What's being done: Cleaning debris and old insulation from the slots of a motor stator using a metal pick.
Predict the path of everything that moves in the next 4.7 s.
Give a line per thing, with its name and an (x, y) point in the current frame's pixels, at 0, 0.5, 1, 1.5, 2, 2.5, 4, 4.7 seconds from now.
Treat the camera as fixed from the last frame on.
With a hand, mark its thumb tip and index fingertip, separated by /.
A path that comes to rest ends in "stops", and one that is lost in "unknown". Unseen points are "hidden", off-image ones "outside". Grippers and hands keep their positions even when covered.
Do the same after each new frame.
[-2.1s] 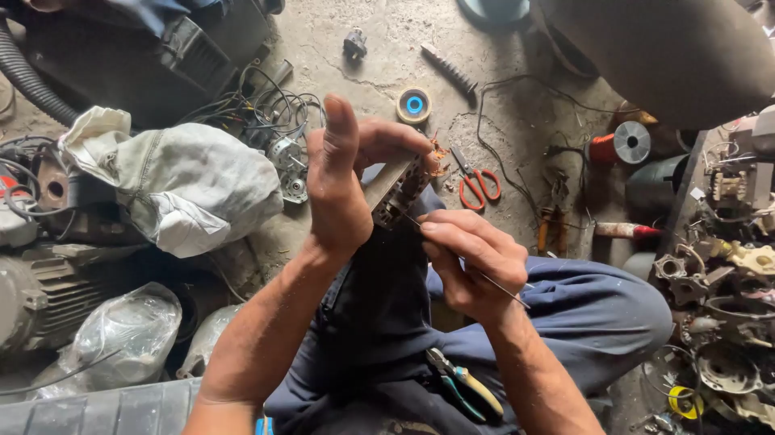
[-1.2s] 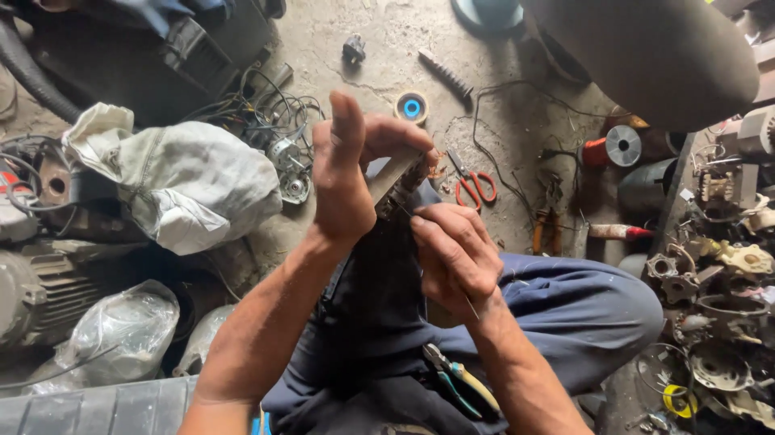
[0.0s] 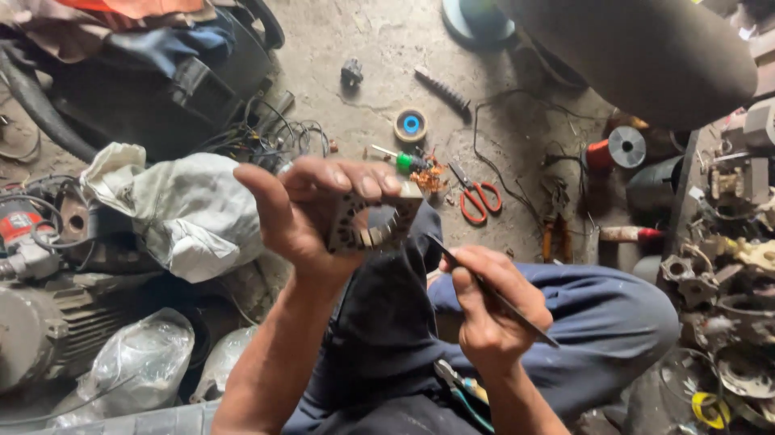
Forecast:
square slotted motor stator core: (375, 220) (375, 219) (389, 215) (407, 199) (392, 208) (393, 209) (388, 210) (396, 205)
thin flat metal pick: (493, 291) (468, 295) (510, 271) (480, 243) (527, 251) (463, 260) (471, 276) (450, 273)
left hand: (238, 177)/(338, 197) (240, 185)/(353, 193) (317, 193)/(402, 190) (366, 184)/(390, 156) (366, 160)/(420, 162) (373, 180)/(425, 177) (372, 148)/(429, 157) (373, 204)/(404, 175)
right hand: (455, 276)/(458, 256) (425, 277)/(430, 261) (489, 257)/(480, 240) (434, 225)/(429, 208) (545, 231)/(478, 215) (422, 245)/(420, 226) (430, 243)/(433, 239) (420, 252)/(417, 236)

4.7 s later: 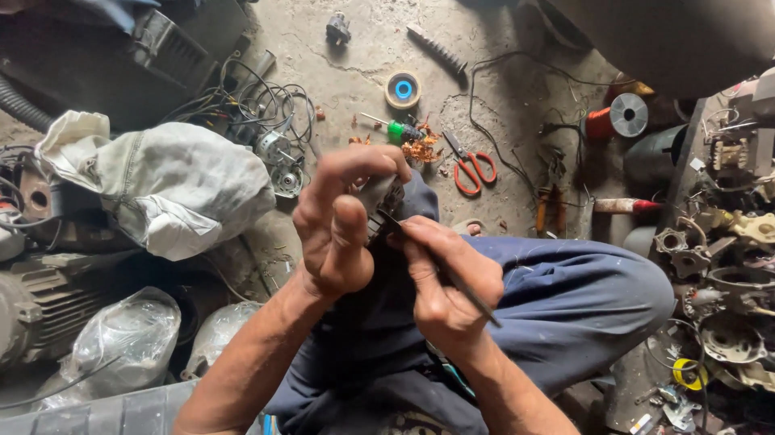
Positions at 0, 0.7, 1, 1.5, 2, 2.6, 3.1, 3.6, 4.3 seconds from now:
square slotted motor stator core: (381, 203) (385, 199) (397, 189) (356, 227) (377, 203) (376, 219) (360, 208) (371, 210) (361, 211)
thin flat metal pick: (442, 268) (466, 261) (446, 263) (519, 276) (473, 266) (438, 277) (452, 267) (465, 257) (454, 256)
left hand: (354, 204)/(390, 165) (342, 141)/(411, 143) (386, 155)/(431, 148) (253, 159)/(351, 156) (360, 204)/(391, 177) (365, 221)/(384, 203) (319, 158)/(378, 169) (336, 192)/(382, 184) (325, 234)/(397, 191)
right hand: (409, 245)/(405, 229) (423, 254)/(420, 237) (410, 237)/(405, 225) (483, 258)/(482, 237) (431, 247)/(434, 230) (406, 244)/(402, 230) (443, 250)/(438, 240) (425, 244)/(425, 226) (416, 231)/(413, 212)

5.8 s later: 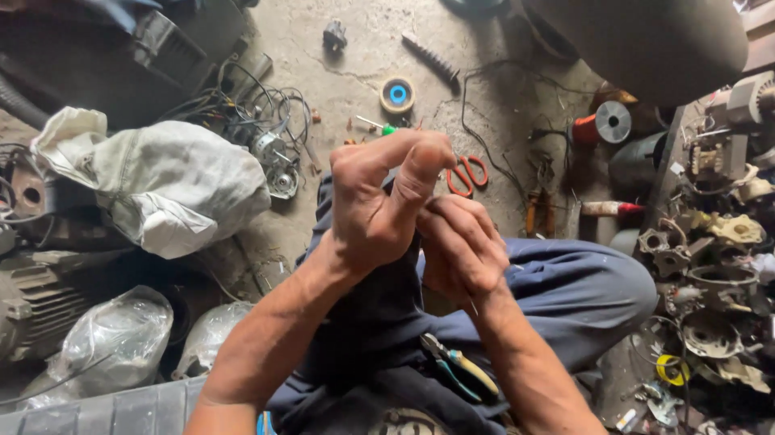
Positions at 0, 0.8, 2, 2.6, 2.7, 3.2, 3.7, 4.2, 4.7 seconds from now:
thin flat metal pick: (452, 269) (462, 244) (462, 249) (431, 259) (442, 255) (465, 241) (440, 262) (454, 209) (417, 230)
left hand: (436, 156)/(450, 165) (311, 108)/(403, 132) (310, 136)/(389, 152) (371, 175)/(431, 176) (375, 173)/(428, 169) (295, 146)/(378, 145) (285, 147)/(369, 150) (287, 143)/(376, 149) (337, 135)/(406, 150)
right hand: (425, 218)/(421, 214) (432, 233)/(434, 219) (426, 240)/(429, 225) (409, 209)/(404, 196) (406, 212)/(404, 199) (439, 227)/(440, 211) (415, 229)/(417, 216) (450, 205)/(438, 196) (416, 208)/(399, 181)

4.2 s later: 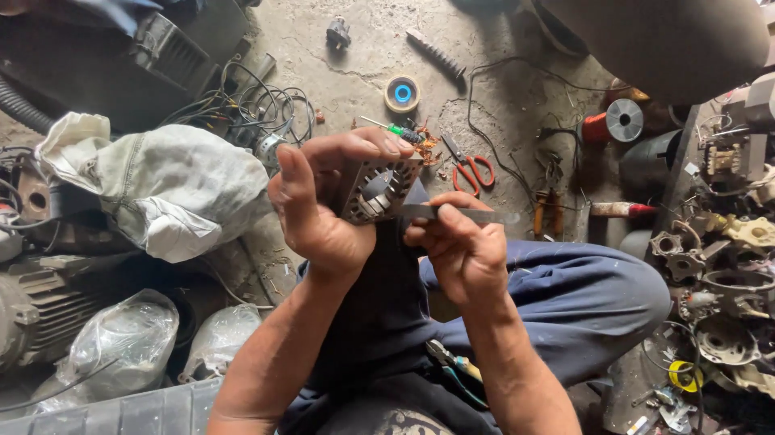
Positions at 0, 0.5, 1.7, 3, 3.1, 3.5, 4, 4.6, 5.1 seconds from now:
square slotted motor stator core: (380, 188) (386, 186) (400, 184) (403, 189) (407, 191) (394, 191) (378, 191) (383, 208) (385, 211)
thin flat metal pick: (455, 215) (417, 238) (460, 245) (448, 265) (465, 244) (474, 263) (496, 258) (469, 262) (460, 278)
left hand: (279, 159)/(370, 161) (329, 149)/(401, 160) (374, 149)/(420, 147) (371, 165)/(436, 162) (361, 181)/(432, 167) (282, 152)/(379, 161) (256, 153)/(352, 167) (355, 197)/(393, 198) (366, 221)/(405, 205)
right hand: (451, 211)/(439, 202) (415, 216)/(397, 190) (416, 225)/(413, 205) (420, 227)/(418, 213) (429, 225)/(423, 204) (432, 246)/(438, 228) (467, 254)/(462, 239) (423, 240)/(425, 226) (418, 239)/(419, 230)

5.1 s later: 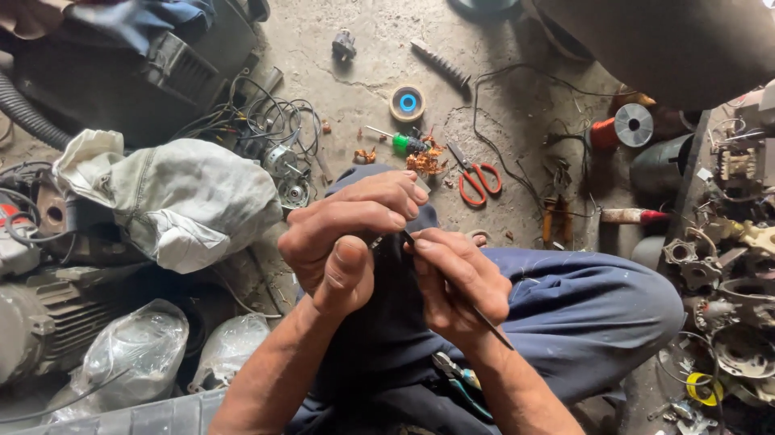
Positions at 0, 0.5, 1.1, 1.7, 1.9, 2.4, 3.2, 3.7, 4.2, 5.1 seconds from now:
square slotted motor stator core: (378, 234) (377, 228) (376, 234) (379, 217) (381, 219) (379, 224) (394, 219) (390, 224) (372, 215) (370, 236)
thin flat metal pick: (460, 294) (469, 278) (424, 307) (484, 292) (462, 292) (444, 292) (453, 276) (463, 281) (447, 285) (452, 309)
left hand: (357, 246)/(400, 227) (342, 244)/(385, 228) (327, 258)/(372, 235) (334, 185)/(371, 189) (333, 194)/(375, 188) (353, 192)/(397, 192) (347, 206)/(432, 196) (303, 201)/(391, 195) (246, 177)/(344, 196) (299, 273)/(380, 238)
right hand: (419, 255)/(418, 246) (421, 257)/(420, 241) (394, 269)/(393, 254) (444, 266)/(449, 251) (421, 270)/(425, 253) (407, 262)/(401, 254) (418, 252)/(415, 238) (424, 262)/(428, 243) (406, 268)/(408, 254) (413, 281)/(413, 266)

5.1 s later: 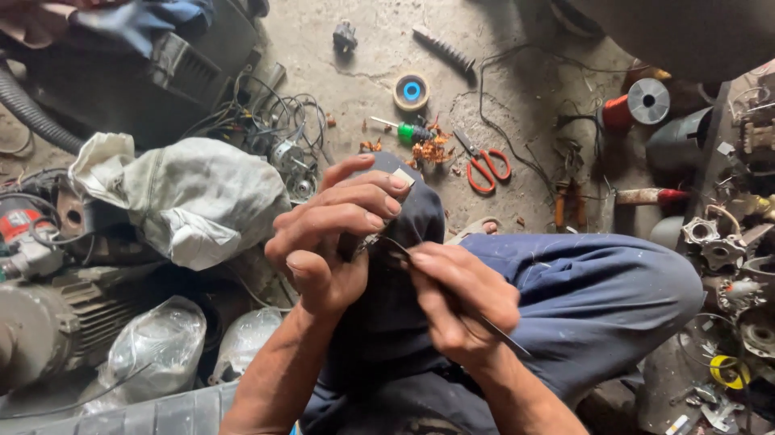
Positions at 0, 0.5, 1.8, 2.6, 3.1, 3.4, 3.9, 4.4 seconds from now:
square slotted motor stator core: (367, 230) (376, 229) (361, 226) (359, 223) (370, 225) (386, 220) (360, 221) (362, 220)
thin flat metal pick: (458, 301) (441, 290) (467, 300) (467, 290) (448, 294) (436, 295) (478, 286) (449, 292)
left hand: (295, 269)/(380, 231) (334, 241)/(406, 228) (290, 177)/(366, 184) (294, 165)/(366, 179) (319, 183)/(389, 186) (358, 171)/(412, 189) (296, 142)/(390, 170) (303, 150)/(387, 172)
right hand: (418, 274)/(416, 259) (408, 241)/(404, 237) (419, 281)/(423, 270) (418, 265)/(420, 256) (416, 252)/(409, 244) (404, 270)/(389, 237) (431, 270)/(434, 254) (411, 266)/(410, 256)

